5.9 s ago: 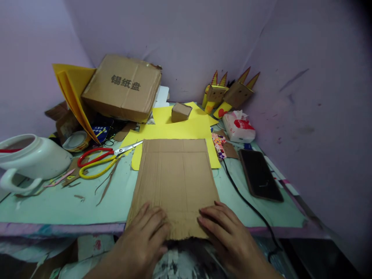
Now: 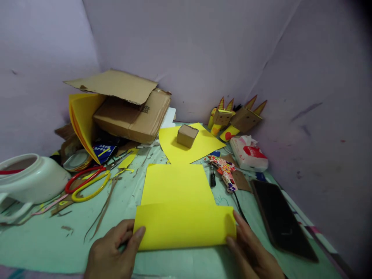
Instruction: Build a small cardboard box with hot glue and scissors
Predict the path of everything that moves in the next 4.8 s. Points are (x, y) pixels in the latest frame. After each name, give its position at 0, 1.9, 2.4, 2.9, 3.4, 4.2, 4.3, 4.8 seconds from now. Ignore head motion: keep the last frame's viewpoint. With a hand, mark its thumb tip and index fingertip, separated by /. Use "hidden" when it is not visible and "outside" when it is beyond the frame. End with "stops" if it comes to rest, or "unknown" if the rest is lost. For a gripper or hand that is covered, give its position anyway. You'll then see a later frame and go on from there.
large notched yellow paper sheet: (180, 208) (181, 215) (187, 214) (180, 202) (179, 197) (172, 197) (170, 197) (164, 195)
small cardboard box: (187, 136) (187, 136) (187, 136) (187, 136) (187, 136) (187, 136) (186, 136) (166, 146)
right hand: (230, 244)/(230, 216) (225, 232)/(234, 253) (236, 214)/(228, 192) (223, 214)/(212, 208) (219, 211)/(208, 203) (197, 143)/(204, 125) (186, 139)/(194, 121) (168, 154)/(162, 136)

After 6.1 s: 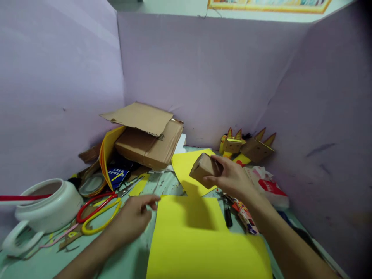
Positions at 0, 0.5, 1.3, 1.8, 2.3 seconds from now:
smaller yellow paper sheet with curved cut: (191, 172) (208, 168) (143, 73) (135, 113) (134, 115)
small cardboard box: (205, 170) (203, 200) (195, 205) (194, 207) (197, 204)
left hand: (156, 210)/(163, 200) (186, 164)/(183, 165) (106, 75)/(107, 80) (90, 87)/(90, 91) (90, 99)/(68, 77)
right hand: (204, 176)/(208, 157) (205, 209)/(210, 185) (197, 216)/(201, 190) (196, 218)/(199, 192) (201, 213)/(203, 188)

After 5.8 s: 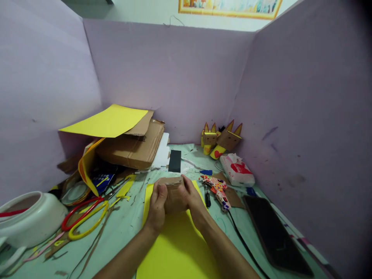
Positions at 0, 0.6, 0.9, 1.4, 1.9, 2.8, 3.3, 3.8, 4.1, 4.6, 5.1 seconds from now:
small cardboard box: (173, 195) (172, 194) (173, 202) (171, 200) (176, 189) (175, 199) (176, 200) (183, 191) (180, 192) (175, 187) (175, 191)
left hand: (166, 186)/(168, 178) (162, 181)/(171, 176) (165, 184)/(177, 186) (164, 182)/(175, 183) (177, 200)/(168, 174) (166, 182)/(167, 173) (171, 183)/(174, 183) (171, 191)/(173, 174) (178, 208)/(177, 181) (177, 199)/(167, 181) (171, 205)/(171, 177)

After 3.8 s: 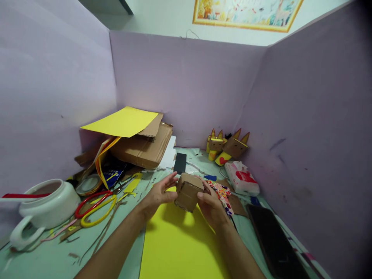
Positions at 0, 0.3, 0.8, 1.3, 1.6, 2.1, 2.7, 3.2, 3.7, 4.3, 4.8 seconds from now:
small cardboard box: (189, 192) (185, 193) (180, 188) (181, 192) stops
left hand: (178, 191)/(179, 175) (183, 208)/(183, 183) (182, 200)/(173, 182) (176, 205)/(177, 178) (173, 198)/(172, 175) (172, 177)/(175, 173) (169, 176)/(175, 174) (156, 175)/(162, 171) (172, 179)/(174, 176) stops
right hand: (196, 194)/(195, 177) (186, 204)/(190, 177) (181, 199)/(195, 177) (183, 200)/(186, 179) (188, 194)/(192, 176) unknown

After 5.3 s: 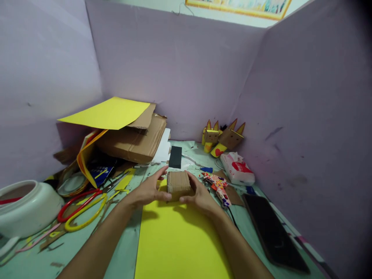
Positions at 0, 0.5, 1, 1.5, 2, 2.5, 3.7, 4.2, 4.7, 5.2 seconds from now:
left hand: (172, 197)/(171, 168) (168, 181)/(174, 172) (175, 205)/(176, 175) (164, 206)/(166, 171) (169, 203)/(171, 169) (173, 202)/(173, 169) (174, 192)/(171, 176) (176, 199)/(173, 176) (175, 192)/(169, 168) (177, 187)/(173, 178)
right hand: (179, 200)/(182, 172) (184, 200)/(181, 168) (181, 201)/(181, 173) (184, 210)/(180, 175) (183, 203)/(180, 177) (178, 204)/(186, 166) (180, 191)/(184, 169) (207, 171)/(198, 164) (195, 176)/(193, 166) (183, 185)/(183, 175)

